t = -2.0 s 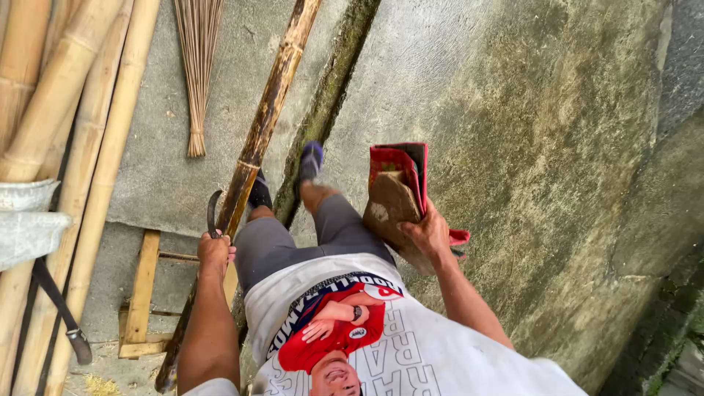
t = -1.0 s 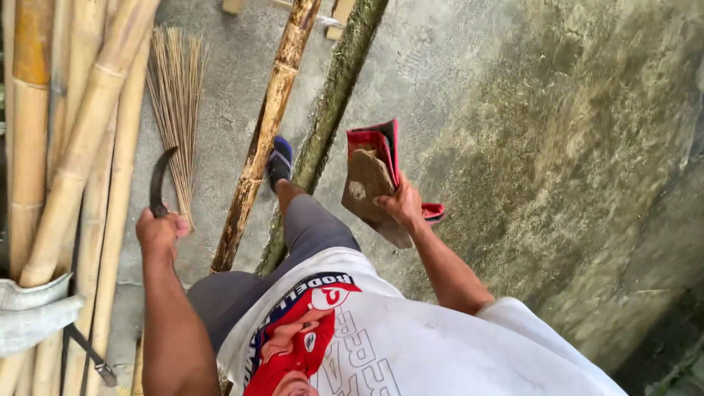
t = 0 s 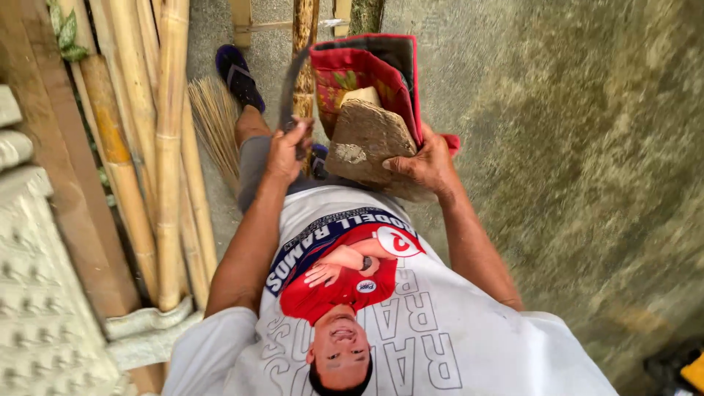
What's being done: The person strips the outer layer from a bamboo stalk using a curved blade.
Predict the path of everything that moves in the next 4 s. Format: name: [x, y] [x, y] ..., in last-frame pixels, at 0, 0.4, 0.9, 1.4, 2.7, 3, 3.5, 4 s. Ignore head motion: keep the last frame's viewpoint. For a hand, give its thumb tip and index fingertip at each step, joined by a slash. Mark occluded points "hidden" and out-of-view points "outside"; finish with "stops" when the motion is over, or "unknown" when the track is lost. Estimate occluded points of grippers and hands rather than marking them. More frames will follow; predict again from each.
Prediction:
curved blade knife: [288, 93] outside outside outside outside outside [322, 43] [292, 34]
wooden board with red floral cloth pad: [370, 119] [368, 8] outside [318, 1] [310, 21] [308, 45] [307, 80] [318, 118]
left hand: [302, 125]/[302, 120] [295, 2]/outside outside outside outside [304, 12]/outside [301, 57]/[309, 47] [287, 43]/[291, 30]
right hand: [384, 166]/[393, 123] [384, 17]/outside [350, 16]/[354, 9] [304, 86]/[303, 88] [329, 28]/outside [313, 69]/[316, 53] [319, 86]/[316, 70] [315, 124]/[310, 121]

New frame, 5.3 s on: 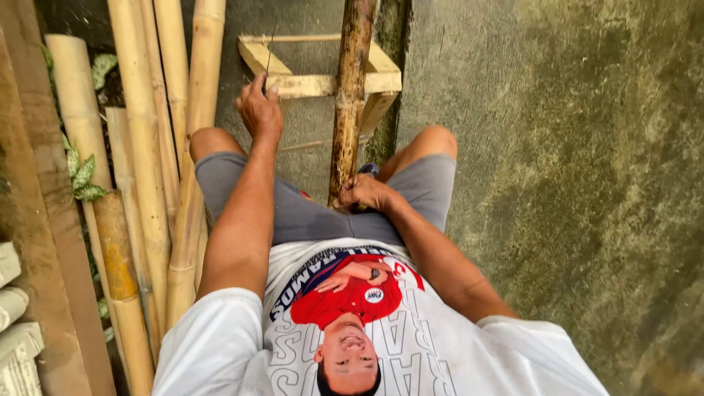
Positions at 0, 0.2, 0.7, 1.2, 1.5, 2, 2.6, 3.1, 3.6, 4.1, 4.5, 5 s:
curved blade knife: [267, 68] [265, 68] [257, 55] [269, 47] [274, 47] [273, 46] [264, 38] [266, 42] [261, 38] [263, 39] [263, 38] [259, 34]
wooden board with red floral cloth pad: [337, 206] [343, 205] [346, 192] stops
light wooden stand: [324, 81] [327, 80] [326, 81] [339, 75] [343, 76] [341, 75] [336, 74] [342, 78] [339, 74] [334, 79] stops
left hand: [274, 89]/[262, 73] [272, 90]/[261, 76] [269, 90]/[259, 78] [283, 79]/[274, 65] [289, 75]/[281, 58] [290, 71]/[282, 55] [279, 46]/[272, 38] [279, 55]/[272, 46] [276, 55]/[265, 45] [273, 65]/[265, 61] stops
right hand: [340, 202]/[346, 201] [345, 189]/[348, 193] [371, 143]/[370, 143] [412, 57]/[399, 61] [412, 52]/[401, 55] [403, 52]/[399, 58] [403, 64]/[400, 71] [406, 76]/[407, 73] [403, 80]/[400, 76] [393, 94]/[388, 92] [396, 88]/[390, 83] [394, 90]/[389, 86]

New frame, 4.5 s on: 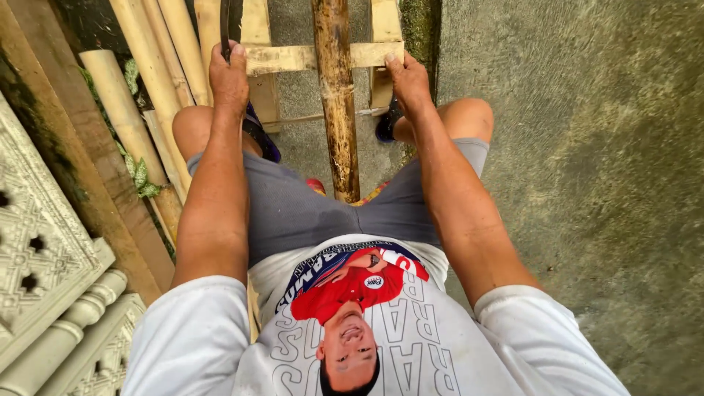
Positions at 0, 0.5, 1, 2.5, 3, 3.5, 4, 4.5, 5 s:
curved blade knife: [225, 20] [222, 16] [231, 32] [227, 33] [206, 31] [216, 52] [222, 60] [227, 51] [233, 51]
light wooden stand: [319, 53] [320, 53] [321, 60] [318, 49] [309, 40] [313, 67] [315, 71] [317, 57] [321, 64]
left hand: [238, 48]/[239, 47] [237, 49]/[236, 48] [244, 56]/[243, 56] [240, 50]/[240, 49] [222, 32]/[220, 30] [234, 67]/[234, 67] [242, 80]/[239, 80] [245, 66]/[239, 68] [253, 71]/[244, 73]
right hand: [389, 56]/[384, 49] [388, 58]/[385, 52] [389, 69]/[388, 69] [436, 158]/[432, 171] [432, 175]/[431, 184] [431, 192]/[431, 196] [433, 183]/[435, 183] [445, 198]/[450, 194] [486, 189]/[495, 187]

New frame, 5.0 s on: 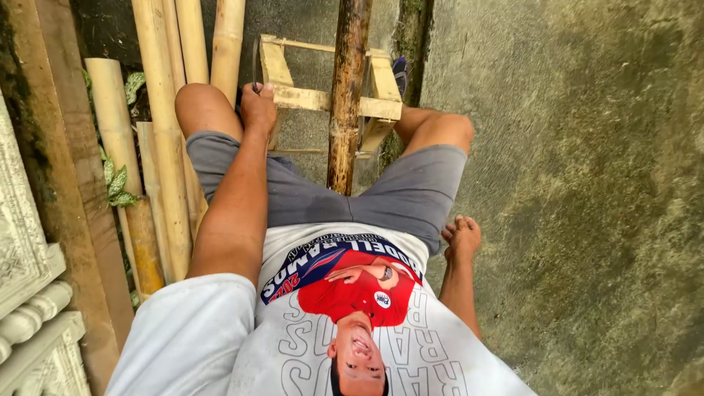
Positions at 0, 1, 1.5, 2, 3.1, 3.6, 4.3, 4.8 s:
curved blade knife: [255, 66] [376, 30] [381, 25] [380, 26] [386, 29] [382, 34] [371, 26] [376, 26]
dark mottled bamboo stalk: [345, 108] [348, 81] [358, 68] [374, 64] [367, 63] [361, 67] [358, 59] [366, 57]
light wooden stand: [328, 92] [316, 73] stops
long pale bamboo pole: [227, 53] [227, 53] [217, 85] [217, 91] [198, 66] [210, 62] [138, 61] [136, 58]
left hand: [269, 85]/[260, 87] [186, 19]/outside [229, 94]/[196, 64] [227, 96]/[200, 71] [209, 89]/[173, 54] [222, 90]/[184, 57] [153, 92]/[121, 66] [161, 87]/[117, 64]
right hand: [460, 214]/[466, 213] [352, 43]/[336, 52] [347, 49]/[336, 61] [345, 52]/[335, 66] [350, 50]/[338, 65] [349, 54]/[337, 66] [343, 47]/[333, 61] [349, 49]/[337, 63]

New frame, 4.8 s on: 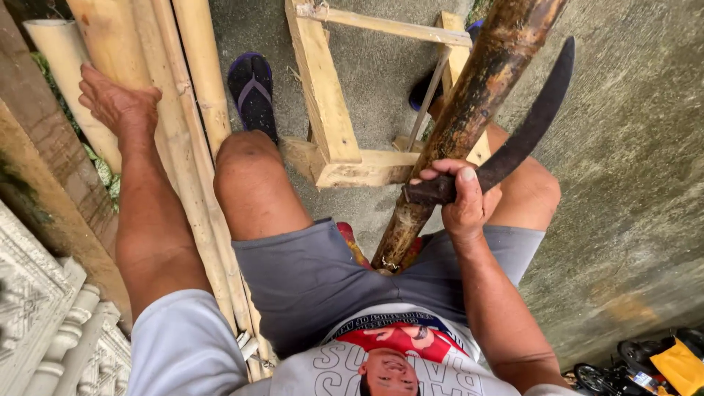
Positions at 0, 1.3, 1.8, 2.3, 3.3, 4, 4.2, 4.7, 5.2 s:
curved blade knife: [517, 145] [410, 157] [447, 63] [443, 89] outside outside outside [448, 29] outside
dark mottled bamboo stalk: [468, 119] [441, 158] [434, 83] [428, 94] [435, 93] [435, 87] [438, 85] [426, 86] [428, 84]
long pale bamboo pole: [118, 61] outside stops
left hand: [160, 92]/[88, 64] [399, 171]/[405, 151] [390, 69]/[396, 70] [397, 52]/[397, 59] outside outside outside outside outside
right hand: [467, 171]/[439, 166] [446, 196]/[450, 159] [393, 138]/[450, 95] [395, 137]/[446, 109] [396, 143]/[448, 113] [394, 142]/[450, 110] [396, 141]/[448, 110] [391, 135]/[444, 105] [391, 134]/[443, 105]

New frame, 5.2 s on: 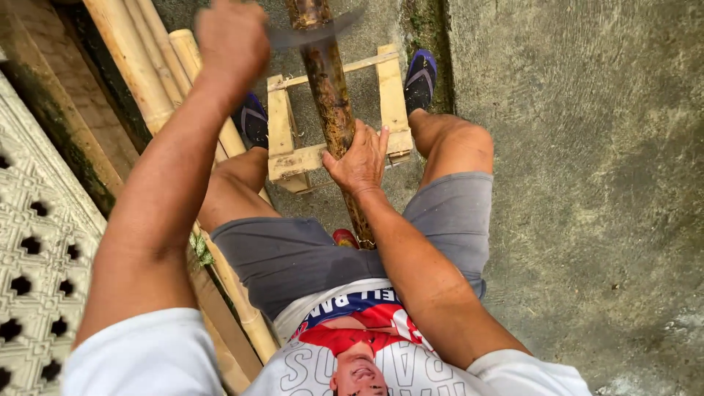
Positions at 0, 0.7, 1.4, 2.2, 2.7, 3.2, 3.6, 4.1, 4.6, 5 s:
curved blade knife: [308, 35] [325, 86] [317, 61] [308, 31] [313, 38] [265, 14] [347, 77] [348, 37] [346, 26] [348, 40]
dark mottled bamboo stalk: [333, 108] [333, 110] [332, 115] [329, 112] [331, 113] [328, 111] [343, 110] [359, 105] [357, 94] [359, 101]
left hand: [253, 23]/[254, 32] [270, 39]/[260, 56] unknown
right hand: [322, 154]/[359, 117] [320, 155]/[356, 118] [319, 158]/[356, 121] [319, 156]/[353, 119] [320, 159]/[355, 120] [322, 159]/[355, 119] [332, 161]/[368, 117] [346, 162]/[383, 119] stops

